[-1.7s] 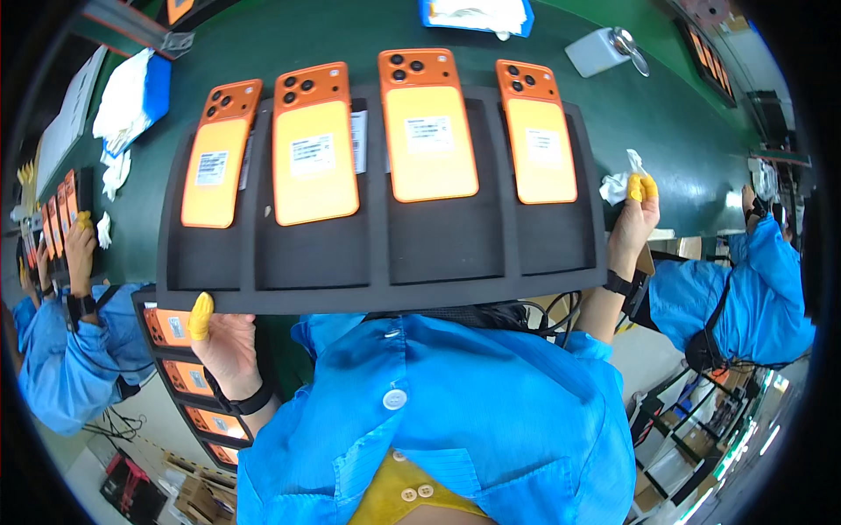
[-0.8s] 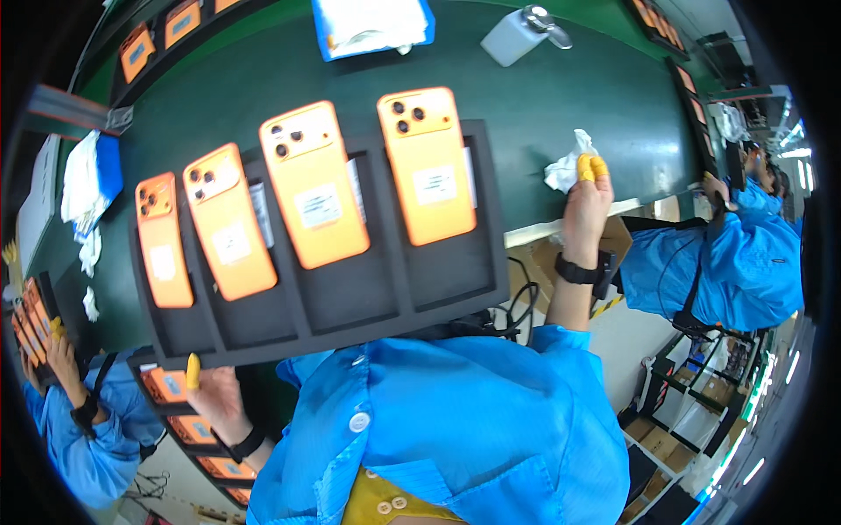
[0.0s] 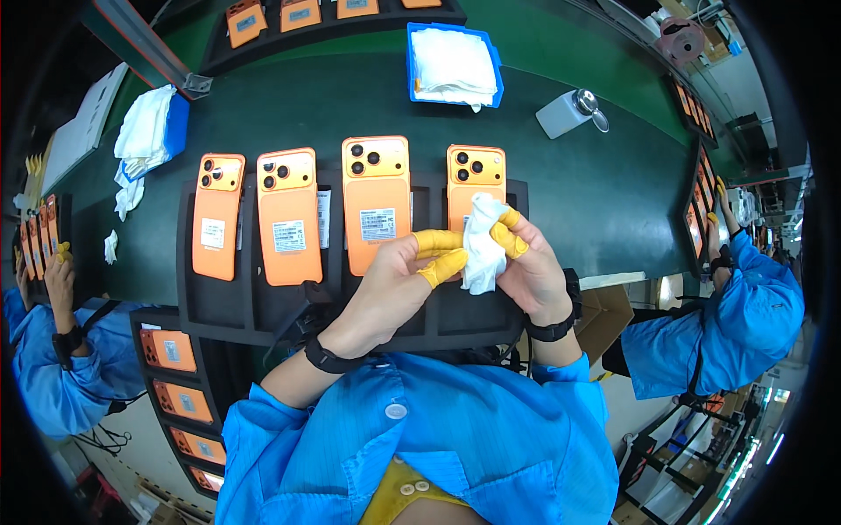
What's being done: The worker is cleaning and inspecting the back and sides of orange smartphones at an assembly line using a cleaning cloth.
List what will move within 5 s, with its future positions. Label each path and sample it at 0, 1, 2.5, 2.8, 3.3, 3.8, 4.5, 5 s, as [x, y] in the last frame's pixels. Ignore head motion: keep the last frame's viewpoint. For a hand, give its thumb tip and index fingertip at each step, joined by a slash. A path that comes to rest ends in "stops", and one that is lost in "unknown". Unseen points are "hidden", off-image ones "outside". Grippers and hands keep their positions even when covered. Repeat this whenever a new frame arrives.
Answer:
white cleaning cloth: [482, 243] [441, 250] [449, 254] [439, 248] [441, 247] [436, 245] [429, 253] [459, 276]
left hand: [457, 258]/[464, 242] [417, 244]/[436, 228] [422, 259]/[429, 236] [384, 242]/[399, 226] [410, 256]/[423, 237] [376, 254]/[390, 227] [381, 240]/[376, 207] [410, 268]/[418, 241]
right hand: [501, 233]/[481, 205] [483, 254]/[464, 238] [478, 236]/[466, 219] [506, 218]/[478, 199] [457, 250]/[464, 212] [498, 228]/[476, 203] [479, 233]/[480, 197] [478, 296]/[473, 264]

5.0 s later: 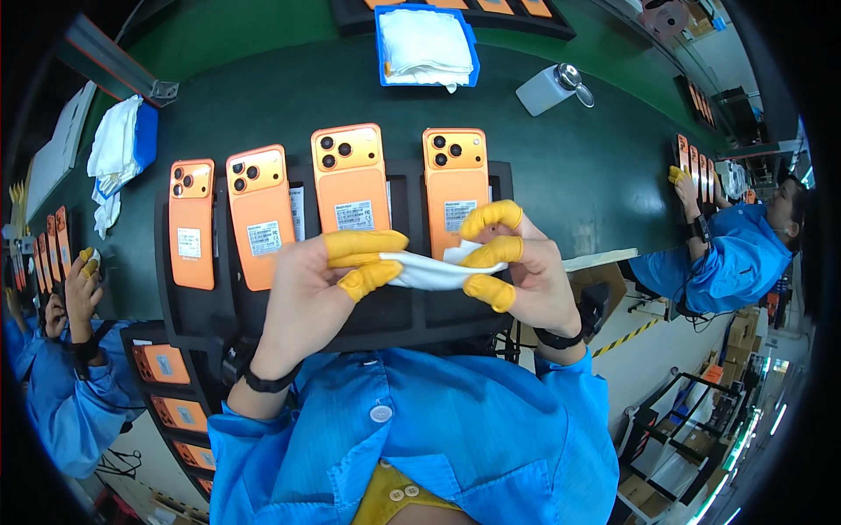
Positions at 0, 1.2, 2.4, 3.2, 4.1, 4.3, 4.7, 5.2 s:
white cleaning cloth: [440, 269] [469, 157] [467, 157] [455, 170] [468, 159] [477, 160] [468, 160] [475, 164]
left hand: [388, 266]/[393, 235] [425, 293]/[434, 251] [443, 289]/[439, 245] stops
right hand: [462, 288]/[453, 255] [479, 184]/[471, 160] [470, 195]/[459, 168] [465, 211]/[450, 181] [481, 196]/[470, 166] stops

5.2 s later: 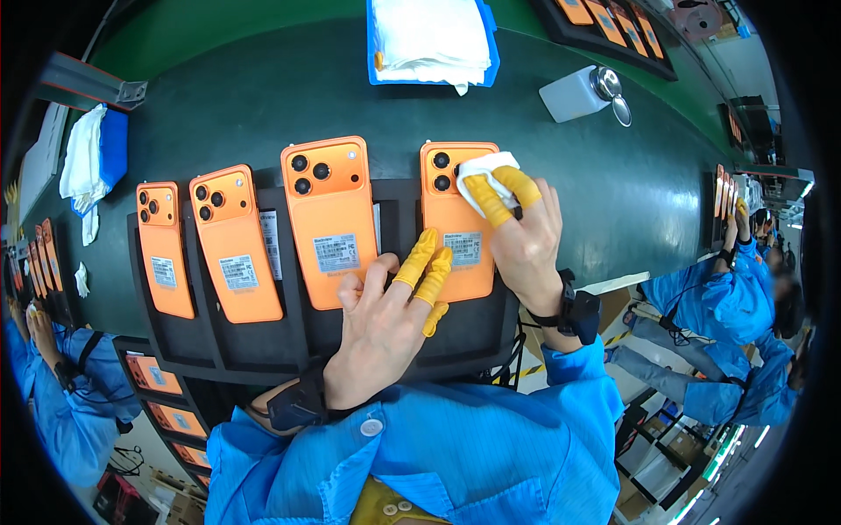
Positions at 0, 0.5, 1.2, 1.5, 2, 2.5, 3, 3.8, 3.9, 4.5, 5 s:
white cleaning cloth: [485, 176] [461, 177] [475, 166] [487, 180] [497, 158] [483, 192] [495, 197] [623, 90] [574, 99] [371, 165] [390, 175]
left hand: [434, 310]/[437, 263] [434, 311]/[437, 262] [438, 313]/[440, 265] [436, 312]/[437, 262] [434, 312]/[436, 264] [431, 311]/[433, 263] [427, 327]/[434, 277] [422, 349]/[427, 299] [380, 320]/[359, 259] [377, 317]/[346, 256] [377, 316]/[347, 256]
right hand: [484, 218]/[475, 185] [471, 227]/[459, 195] [478, 216]/[465, 187] [489, 220]/[481, 194] [498, 194]/[492, 167] [483, 234]/[478, 209] [503, 227]/[490, 202] [623, 124]/[621, 95] [564, 142]/[555, 109] [394, 197]/[370, 173] [409, 217]/[387, 198]

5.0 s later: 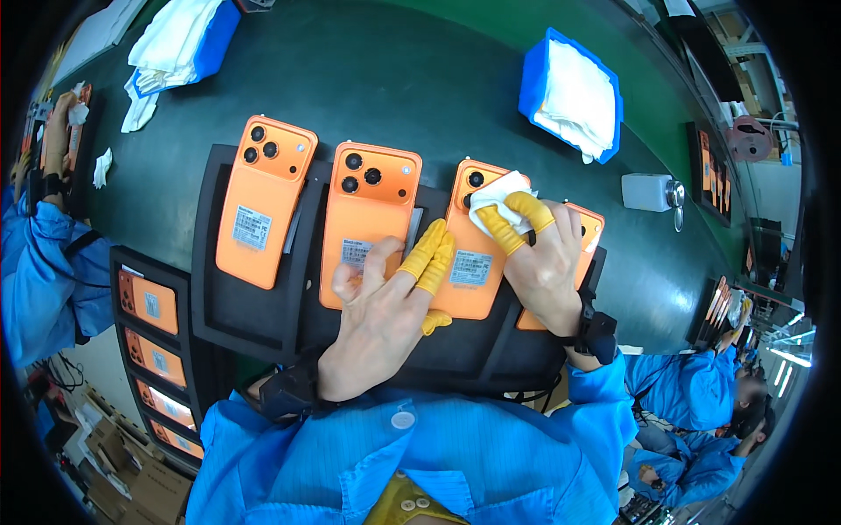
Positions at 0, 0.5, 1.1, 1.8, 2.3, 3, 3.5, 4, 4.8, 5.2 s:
white cleaning cloth: [498, 198] [487, 198] [508, 200] [486, 198] [500, 183] [497, 201] [518, 209] [517, 203] [402, 175] [399, 182]
left hand: [434, 317]/[435, 254] [430, 313]/[431, 253] [430, 310]/[433, 249] [428, 312]/[428, 254] [431, 313]/[434, 246] [429, 315]/[433, 246] [432, 314]/[434, 242] [426, 318]/[431, 241] [363, 309]/[333, 244] [359, 312]/[344, 251]
right hand: [498, 239]/[491, 217] [492, 240]/[485, 220] [510, 235]/[503, 212] [488, 242]/[482, 224] [501, 222]/[504, 207] [499, 244]/[493, 225] [518, 243]/[515, 220] [524, 234]/[519, 212] [421, 220]/[412, 197] [414, 229]/[401, 207]

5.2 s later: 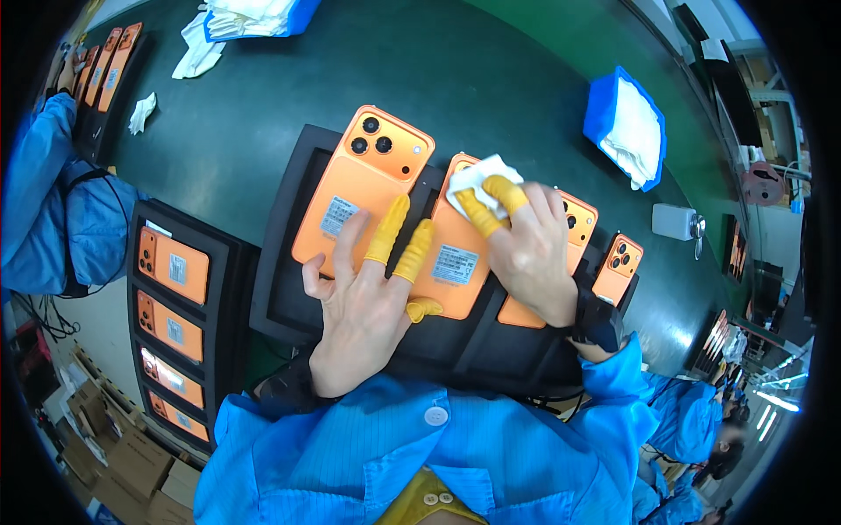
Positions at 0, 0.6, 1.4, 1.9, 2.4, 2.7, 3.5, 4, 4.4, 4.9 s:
white cleaning cloth: [480, 181] [480, 197] [510, 200] [500, 190] [504, 195] [505, 202] [509, 208] [507, 210] [507, 184] [504, 214]
left hand: [415, 300]/[418, 238] [412, 309]/[406, 244] [408, 304]/[400, 274] [406, 299]/[402, 261] [405, 300]/[402, 272] [408, 300]/[400, 280] [410, 299]/[400, 283] [409, 300]/[401, 279] [410, 298]/[401, 279] [410, 306]/[407, 235]
right hand: [486, 227]/[479, 204] [486, 243]/[473, 217] [511, 240]/[501, 216] [507, 232]/[502, 214] [513, 232]/[506, 208] [513, 236]/[506, 212] [510, 244]/[505, 220] [511, 244]/[505, 222] [522, 215]/[509, 194] [509, 248]/[505, 226]

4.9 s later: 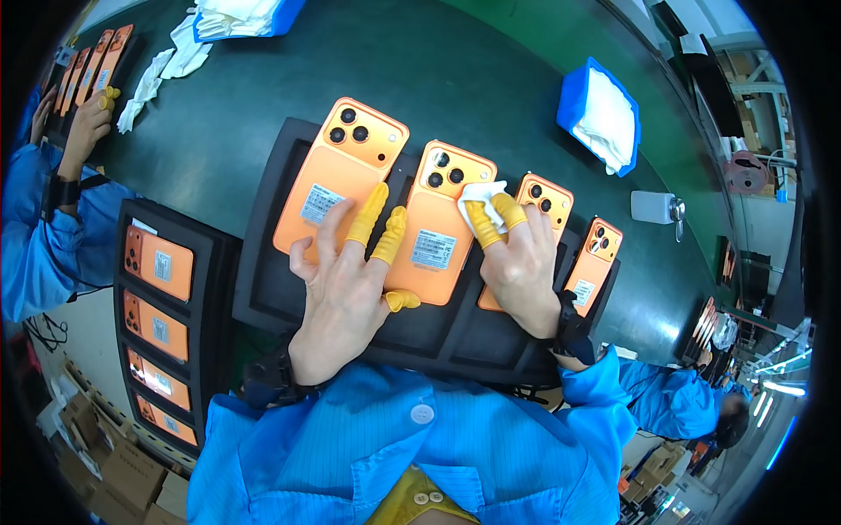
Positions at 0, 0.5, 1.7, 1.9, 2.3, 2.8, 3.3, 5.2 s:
black foam tray of orange phones: [476, 274] [476, 274] [487, 265] [487, 261] [489, 232] [542, 275] [534, 265] [534, 265]
white cleaning cloth: [481, 202] [492, 178] [667, 268] [688, 279] [695, 329] [673, 300] [471, 152] [478, 167]
left hand: [392, 298]/[386, 226] [388, 285]/[380, 261] [297, 160]/[315, 133] [300, 152]/[317, 126] [307, 121]/[322, 99] [348, 199]/[360, 169] [405, 286]/[390, 210] [408, 288]/[399, 218]
right hand: [488, 236]/[482, 214] [504, 209]/[493, 183] [664, 313]/[668, 265] [683, 318]/[689, 279] [683, 362]/[696, 327] [663, 336]/[678, 297] [486, 185]/[469, 150] [481, 200]/[471, 175]

